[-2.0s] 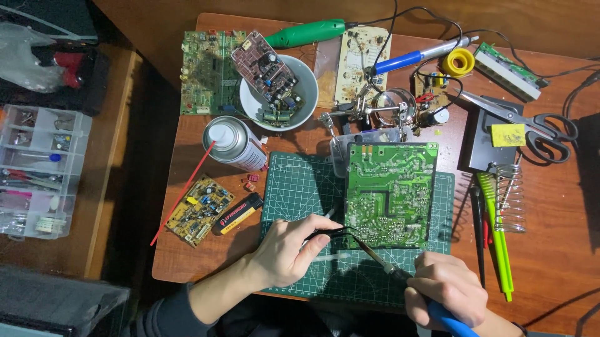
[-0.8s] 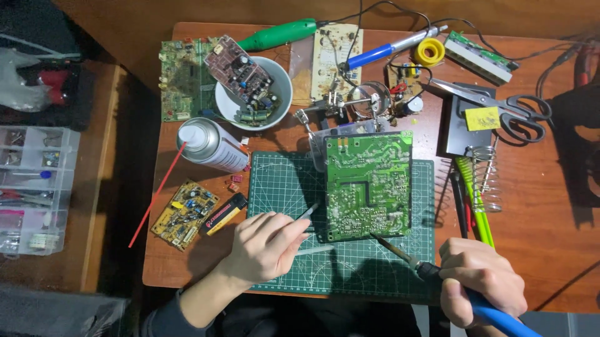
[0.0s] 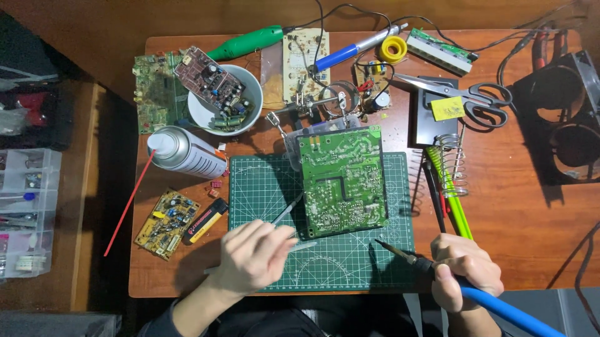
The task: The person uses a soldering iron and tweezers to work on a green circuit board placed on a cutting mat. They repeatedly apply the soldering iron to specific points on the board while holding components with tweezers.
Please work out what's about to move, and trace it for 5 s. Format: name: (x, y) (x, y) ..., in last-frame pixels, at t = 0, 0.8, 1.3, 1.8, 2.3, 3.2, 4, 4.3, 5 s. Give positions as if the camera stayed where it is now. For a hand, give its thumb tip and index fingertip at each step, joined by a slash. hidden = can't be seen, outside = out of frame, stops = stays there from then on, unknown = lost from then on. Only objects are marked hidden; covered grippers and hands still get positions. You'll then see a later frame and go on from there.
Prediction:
soldering iron with blue handle and black collar: (457, 286) (448, 286) (445, 285) (389, 277) (382, 271) (374, 270) (379, 263) (379, 262) (373, 260)
left hand: (295, 242)/(292, 233) (282, 215)/(277, 208) (284, 217)/(281, 208) (286, 216)/(282, 211) stops
right hand: (438, 264)/(447, 280) (429, 266)/(437, 282) (433, 268)/(435, 282) (380, 271)/(380, 276) (374, 265)/(375, 270) (370, 275)/(375, 272) (376, 264)/(377, 267) (375, 261)/(377, 265) (366, 265)/(370, 263)

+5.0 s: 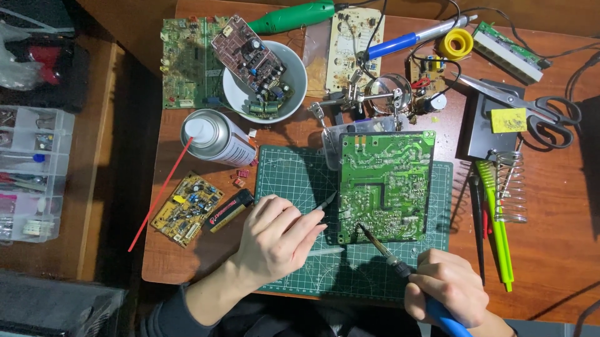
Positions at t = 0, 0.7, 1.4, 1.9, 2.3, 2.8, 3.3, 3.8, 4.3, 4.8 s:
soldering iron with blue handle and black collar: (414, 281) (414, 281) (443, 289) (475, 312) (485, 314) (499, 322) (488, 323) (481, 323) (492, 323) (495, 326)
left hand: (324, 222)/(319, 214) (324, 222)/(319, 214) (323, 221)/(318, 214) (326, 223)/(320, 215) (322, 224)/(322, 213) (323, 223)/(325, 216) (326, 225)/(330, 218) (326, 226)/(331, 218) (339, 252)/(344, 245) (389, 266)/(379, 268)
right hand: (407, 286)/(408, 283) (408, 289)/(409, 283) (450, 290)/(445, 292) (481, 304)/(472, 307) (496, 306)/(486, 310) (511, 307)/(497, 310) (494, 305)/(479, 307) (485, 311)/(473, 312) (504, 315)/(487, 315) (503, 314)/(490, 314)

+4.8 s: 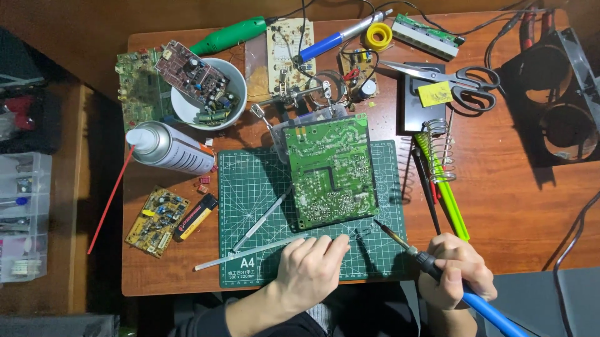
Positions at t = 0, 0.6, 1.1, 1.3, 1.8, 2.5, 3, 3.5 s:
soldering iron with blue handle and black collar: (448, 279) (449, 278) (447, 276) (446, 278) (446, 278) (382, 245) (377, 236) (377, 239)
black tweezers: hidden hidden (353, 241) (353, 242) hidden hidden (279, 227) (287, 222)
left hand: (349, 242)/(342, 247) (344, 245)/(344, 247) (354, 244)/(350, 242) (354, 245)/(349, 241) (342, 247)/(344, 247) (281, 219)/(280, 216) (279, 222)/(281, 217) (282, 226)/(285, 219)
right hand: (452, 265)/(444, 269) (454, 264)/(446, 268) (451, 262)/(443, 267) (449, 263)/(442, 267) (449, 263)/(439, 267) (382, 242)/(382, 244) stops

